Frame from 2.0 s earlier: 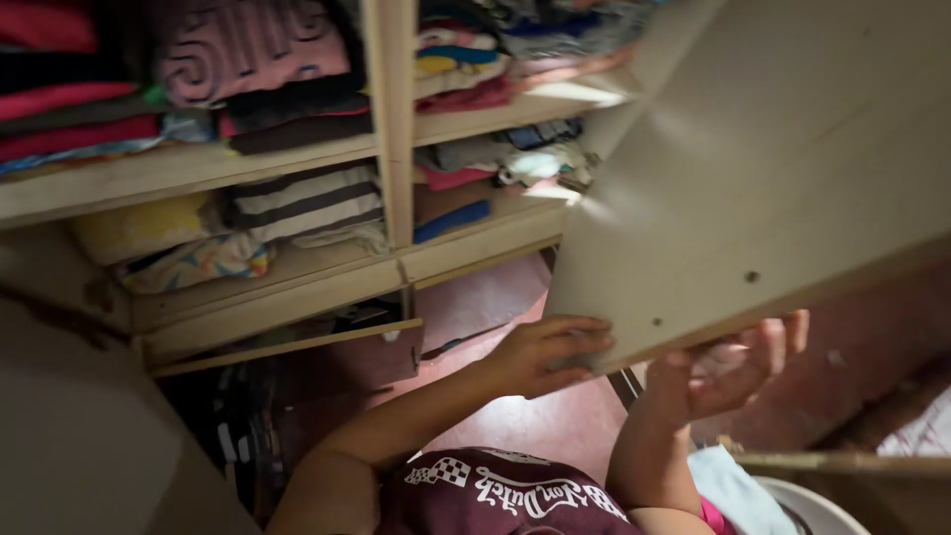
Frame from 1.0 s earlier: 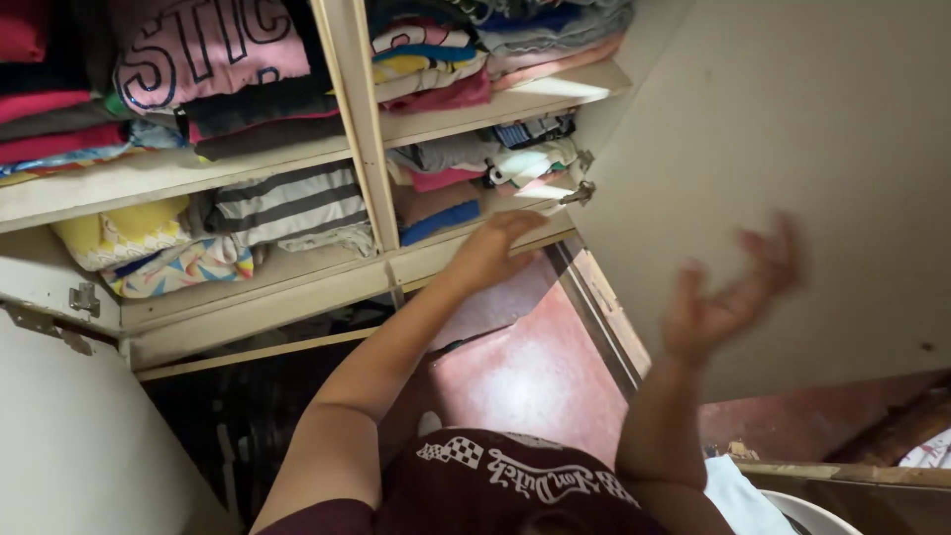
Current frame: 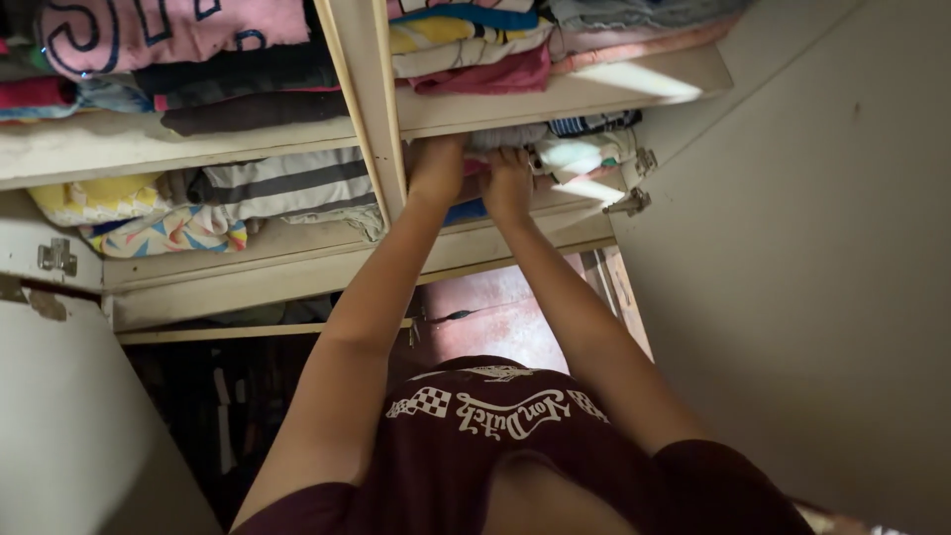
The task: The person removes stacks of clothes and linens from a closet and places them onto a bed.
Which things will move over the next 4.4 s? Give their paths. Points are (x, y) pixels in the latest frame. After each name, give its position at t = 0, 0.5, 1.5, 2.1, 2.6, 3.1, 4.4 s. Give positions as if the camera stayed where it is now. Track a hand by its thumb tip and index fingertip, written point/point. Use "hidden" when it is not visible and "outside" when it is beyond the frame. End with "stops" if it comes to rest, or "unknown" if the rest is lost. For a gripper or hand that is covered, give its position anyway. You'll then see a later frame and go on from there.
left hand: (461, 151)/(460, 127) (446, 184)/(433, 173) outside outside unknown
right hand: (485, 170)/(485, 156) (465, 205)/(463, 199) outside outside unknown

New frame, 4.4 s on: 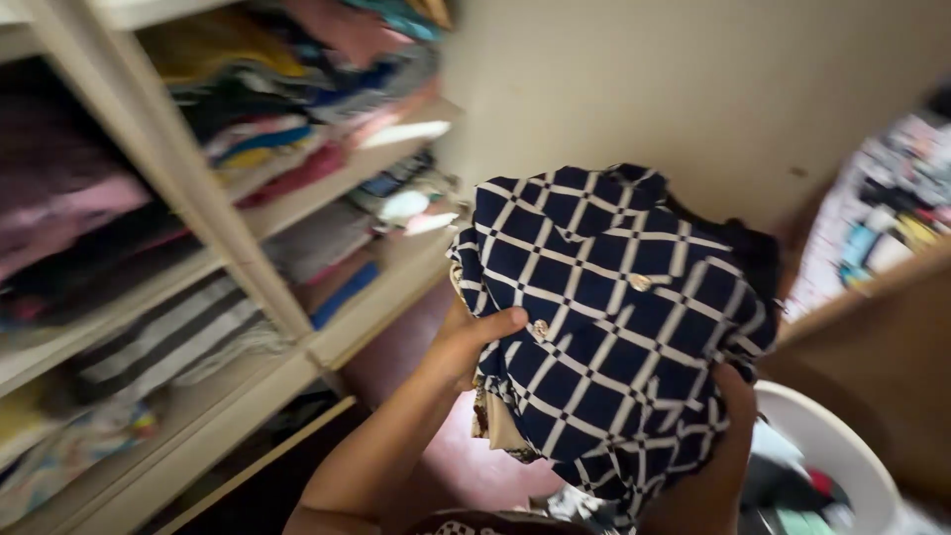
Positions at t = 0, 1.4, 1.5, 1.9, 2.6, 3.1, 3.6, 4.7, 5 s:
closet door with dark glossy front and cream back: (654, 97) (617, 185) (594, 185) (455, 176) (355, 148) (355, 148) (355, 148) hidden hidden
clothes stack with navy checked top: (617, 327) (727, 340) (690, 340) (564, 321) (462, 301) (459, 291) (568, 257) (714, 199) (784, 195)
left hand: (520, 317)/(518, 269) (710, 374)/(659, 320) (675, 376)/(627, 326) (536, 365)/(482, 320) (400, 329)/(364, 288) (396, 302)/(367, 263) (529, 242)/(521, 212) (704, 158)/(706, 154) (770, 150)/(774, 148)
right hand: (713, 380)/(716, 343) (768, 344)/(738, 329) (732, 335)/(703, 321) (612, 304)/(585, 296) (539, 282)/(515, 279) (537, 282)/(512, 277) (644, 283)/(623, 273) (767, 243)/(762, 233) (833, 245)/(826, 237)

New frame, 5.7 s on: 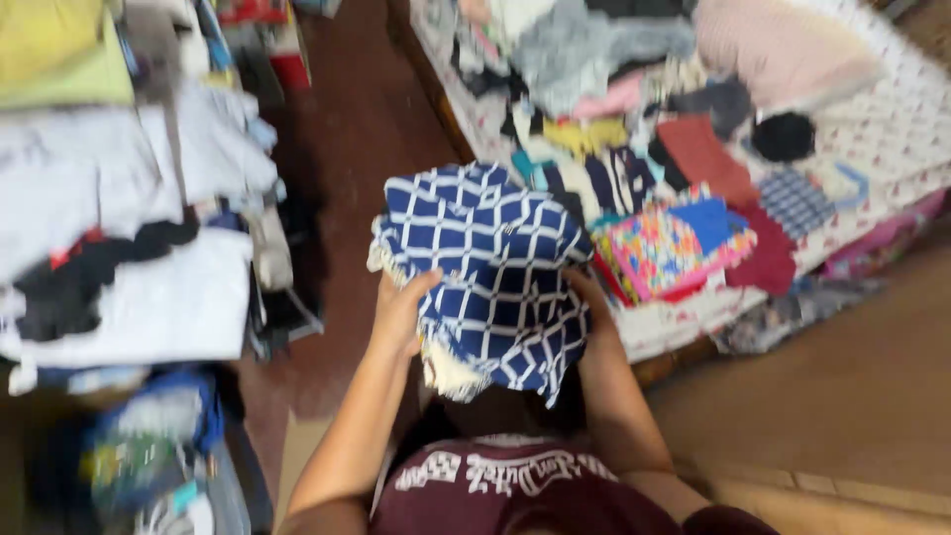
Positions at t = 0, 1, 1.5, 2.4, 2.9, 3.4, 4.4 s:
clothes stack with navy checked top: (483, 279) (456, 16) outside outside outside outside outside
left hand: (438, 264)/(424, 229) outside outside outside outside outside outside
right hand: (558, 263)/(552, 248) (528, 41)/(525, 40) outside outside outside outside outside

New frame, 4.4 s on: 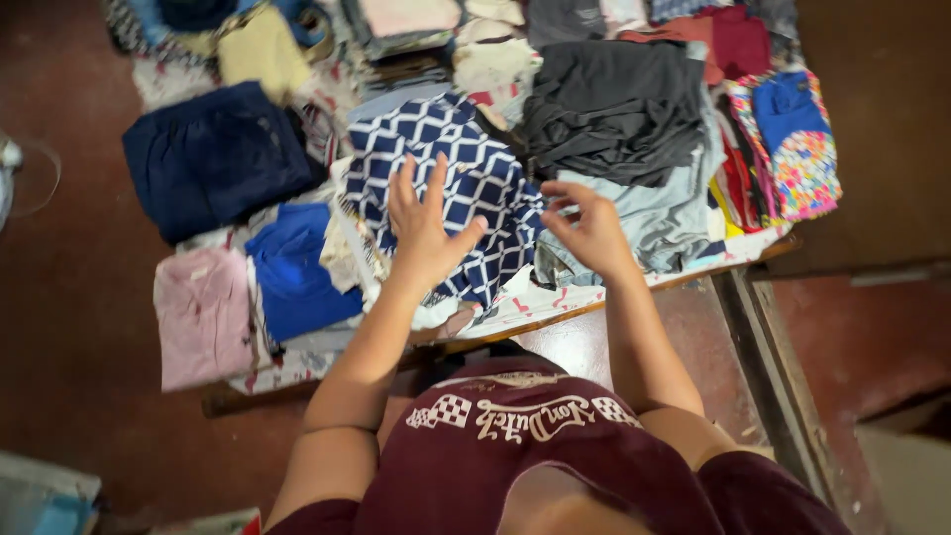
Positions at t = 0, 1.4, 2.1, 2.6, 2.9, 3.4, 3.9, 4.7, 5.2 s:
left hand: (483, 223)/(442, 157) outside outside outside outside outside outside outside outside
right hand: (544, 215)/(543, 188) outside outside outside outside outside outside outside outside

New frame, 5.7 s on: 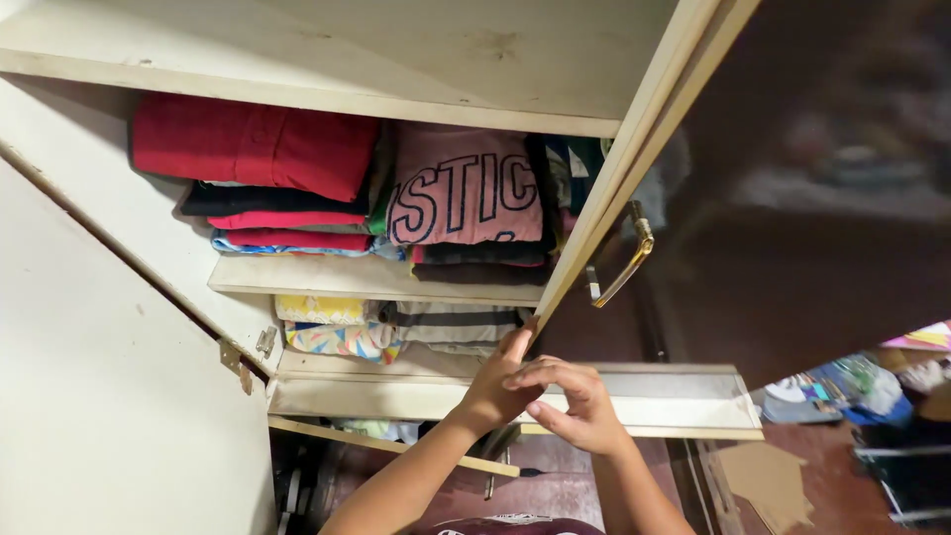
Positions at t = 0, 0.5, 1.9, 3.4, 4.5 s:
closet door with dark glossy front and cream back: (788, 208) (895, 280) outside outside outside
left hand: (544, 377)/(528, 323) (557, 449)/(557, 414) outside outside outside
right hand: (530, 407)/(520, 386) (478, 507)/(468, 483) outside (837, 15)/outside outside

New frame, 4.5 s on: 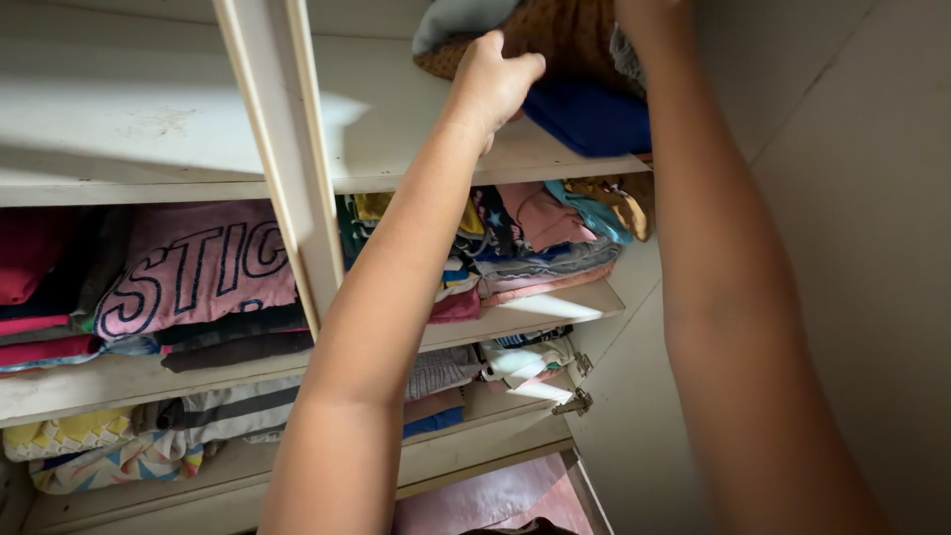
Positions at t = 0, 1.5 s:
stack of gray, blue and brown clothes: (565, 59) (548, 77)
left hand: (540, 62)/(502, 30) (590, 94)/(592, 99)
right hand: (581, 3)/outside (679, 177)/(659, 149)

